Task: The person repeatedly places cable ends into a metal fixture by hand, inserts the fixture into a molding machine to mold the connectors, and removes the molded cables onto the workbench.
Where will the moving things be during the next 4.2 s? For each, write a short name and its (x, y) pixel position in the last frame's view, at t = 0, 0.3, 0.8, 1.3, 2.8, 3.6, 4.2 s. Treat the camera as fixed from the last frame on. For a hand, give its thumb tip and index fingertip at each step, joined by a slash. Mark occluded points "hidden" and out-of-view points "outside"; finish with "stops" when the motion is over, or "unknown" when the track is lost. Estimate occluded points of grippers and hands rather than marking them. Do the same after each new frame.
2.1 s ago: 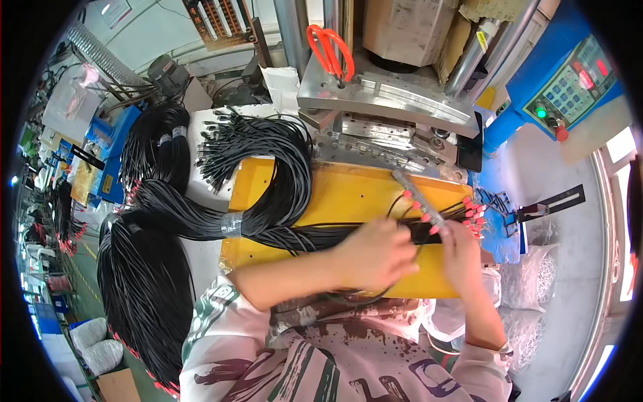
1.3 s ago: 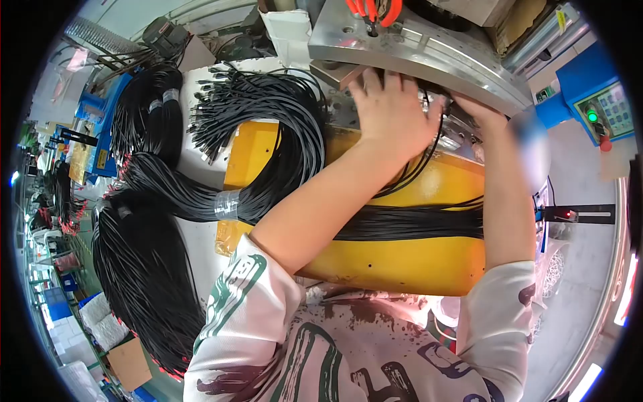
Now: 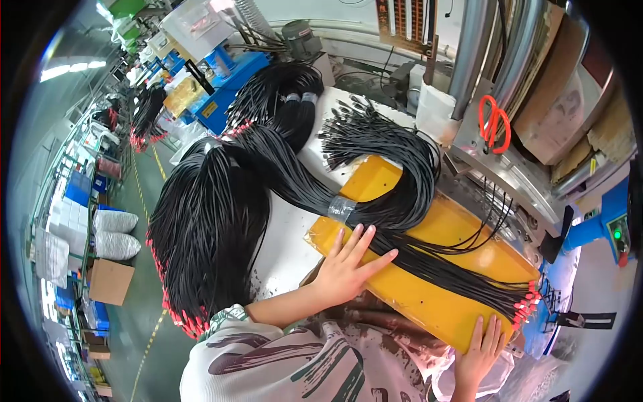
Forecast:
metal fixture bar: hidden hidden hidden hidden hidden (520, 231) (506, 228)
small bunch of black cables with red plugs: hidden hidden hidden hidden (448, 306) (455, 295) (448, 295)
left hand: (365, 278)/(393, 254) (377, 286)/(409, 263) (440, 290)/(446, 274) (461, 258)/(458, 252) (494, 285)/(492, 289) (495, 260)/(495, 265) (487, 259)/(486, 261)
right hand: (464, 341)/(484, 319) (464, 343)/(486, 320) (484, 312)/(487, 314) (516, 298)/(530, 283) (498, 270)/(501, 255) (525, 256)/(520, 241) (497, 254)/(508, 235)

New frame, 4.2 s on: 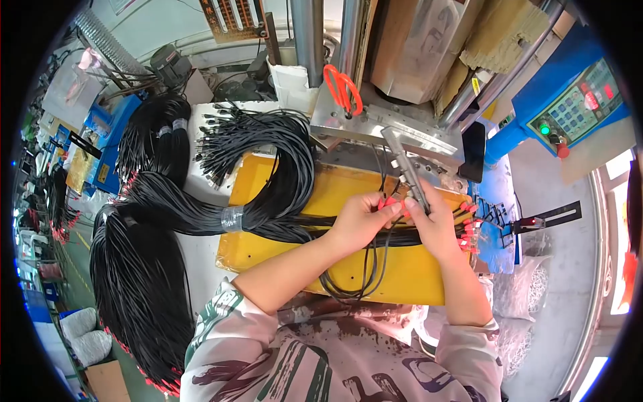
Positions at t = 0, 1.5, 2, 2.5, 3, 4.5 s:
metal fixture bar: (407, 172) (419, 210) (422, 218) stops
small bunch of black cables with red plugs: (387, 181) (387, 181) (374, 193) (375, 193) (374, 195) (300, 189)
left hand: (398, 210)/(400, 212) (378, 166)/(376, 159) (378, 183)/(382, 190) (381, 184)/(384, 185) (380, 184)/(382, 187) (312, 172)/(309, 186)
right hand: (408, 201)/(413, 177) (427, 226)/(432, 211) (421, 193)/(420, 186) (421, 194)/(421, 187) (421, 192)/(420, 188) (390, 163)/(392, 152)

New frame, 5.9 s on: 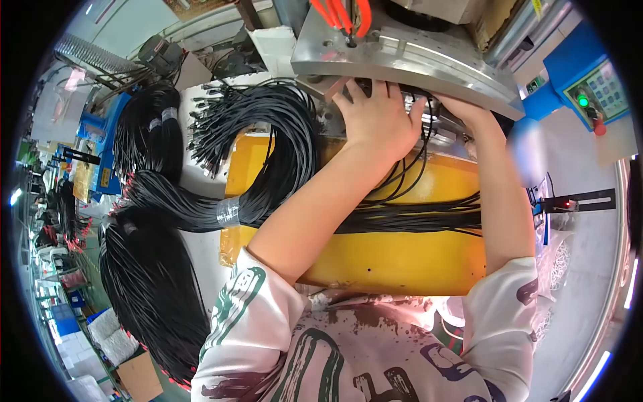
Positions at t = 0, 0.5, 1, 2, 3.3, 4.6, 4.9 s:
metal fixture bar: (432, 101) (404, 91) stops
left hand: (414, 103)/(386, 76) (325, 289)/(324, 249) (293, 264)/(280, 229) (331, 219)/(343, 197) (394, 233)/(398, 243) (430, 200)/(431, 199) (422, 194)/(424, 196)
right hand: (423, 81)/(431, 69) (427, 299)/(420, 273) (450, 281)/(457, 253) (428, 275)/(434, 266) (442, 214)/(426, 212) (462, 166)/(445, 156) (446, 165)/(433, 152)

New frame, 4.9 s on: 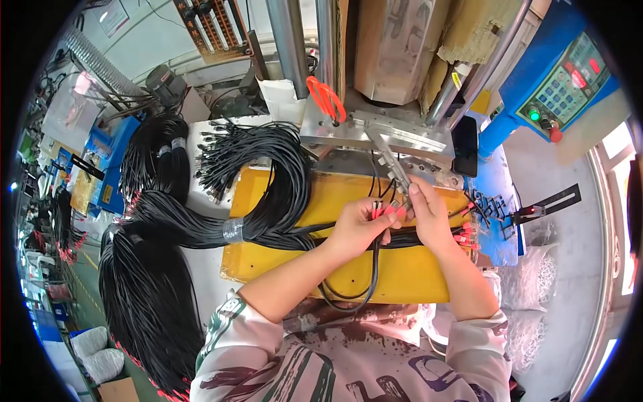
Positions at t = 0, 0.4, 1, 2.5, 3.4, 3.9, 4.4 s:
metal fixture bar: (394, 168) (392, 171) (394, 172) (386, 191) (412, 211) (421, 221) (421, 221)
metal fixture bar: hidden hidden hidden hidden hidden (378, 132) (374, 147)
small bunch of black cables with red plugs: (382, 187) (382, 187) (382, 187) (382, 187) (382, 187) (375, 185) (375, 201)
small bunch of black cables with red plugs: (376, 261) (378, 263) (377, 264) (380, 260) (389, 268) stops
left hand: (393, 211)/(395, 213) (394, 217)/(396, 219) (392, 216)/(393, 218) (383, 202)/(385, 211) (371, 182)/(371, 179) (383, 171)/(385, 173) (381, 184)/(391, 185)
right hand: (411, 187)/(402, 179) (412, 191)/(402, 182) (415, 192)/(406, 181) (399, 214)/(400, 198) (418, 229)/(420, 217) (418, 144)/(423, 139) (418, 138)/(416, 145)

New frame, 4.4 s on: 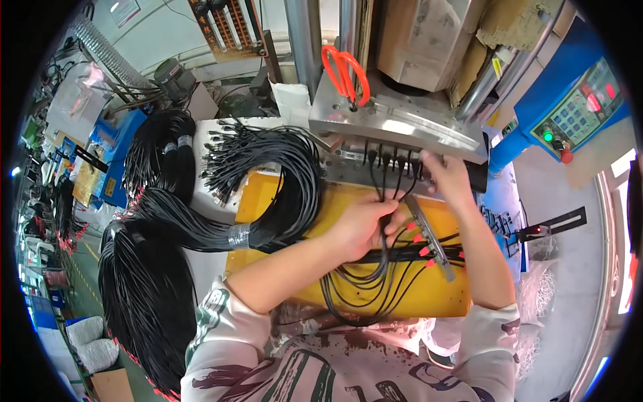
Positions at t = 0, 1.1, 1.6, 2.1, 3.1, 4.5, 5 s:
metal fixture bar: (429, 237) (438, 200) hidden hidden (401, 163) hidden hidden
small bunch of black cables with red plugs: (397, 281) (422, 247) (390, 216) (391, 216) (400, 210) stops
small bunch of black cables with red plugs: hidden hidden hidden hidden hidden (398, 267) (381, 295)
left hand: (393, 199)/(403, 200) (430, 288)/(423, 275) (414, 170)/(403, 165) (403, 162)/(379, 129) (297, 291)/(291, 258) (375, 267)/(368, 262) (414, 251)/(417, 252)
right hand: (431, 152)/(428, 158) (461, 217)/(461, 214) (421, 125)/(428, 112) (412, 133)/(420, 117) (431, 307)/(436, 281) (413, 259)/(407, 255) (419, 242)/(411, 221)

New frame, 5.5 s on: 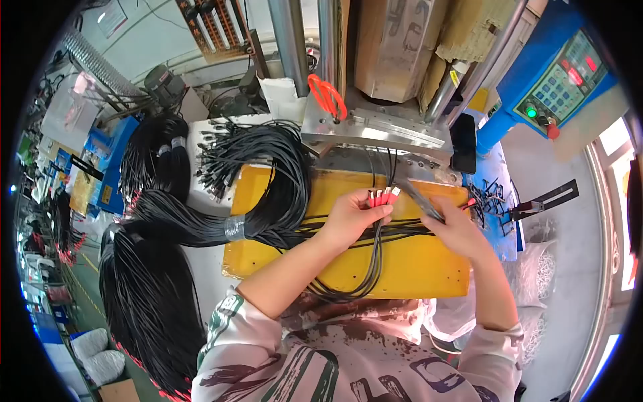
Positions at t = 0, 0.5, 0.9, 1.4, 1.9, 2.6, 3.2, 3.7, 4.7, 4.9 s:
metal fixture bar: (422, 201) (404, 162) (404, 167) (402, 179) (390, 182) (408, 201) (416, 212) (420, 223) (423, 225) (417, 219)
small bunch of black cables with red plugs: (384, 173) (384, 173) (384, 173) (384, 173) hidden hidden hidden hidden (373, 194) (372, 190)
small bunch of black cables with red plugs: (377, 256) (374, 261) (371, 260) (369, 261) (369, 257) (367, 239) (377, 243) (382, 240) (385, 262) (385, 262)
left hand: (388, 206)/(390, 201) (395, 214)/(399, 213) (393, 209)/(398, 209) (386, 205)/(389, 205) (375, 190)/(384, 199) (364, 154)/(366, 151) (383, 147)/(382, 148) (372, 145)/(376, 149) (377, 184)/(383, 178) (378, 183)/(381, 178)
right hand: (429, 210)/(437, 198) (416, 185)/(408, 169) (408, 197)/(409, 175) (405, 211)/(410, 186) (395, 215)/(401, 186) (413, 218)/(423, 206) (403, 217)/(411, 208) (414, 193)/(418, 195) (411, 192)/(411, 189) (412, 192)/(412, 191)

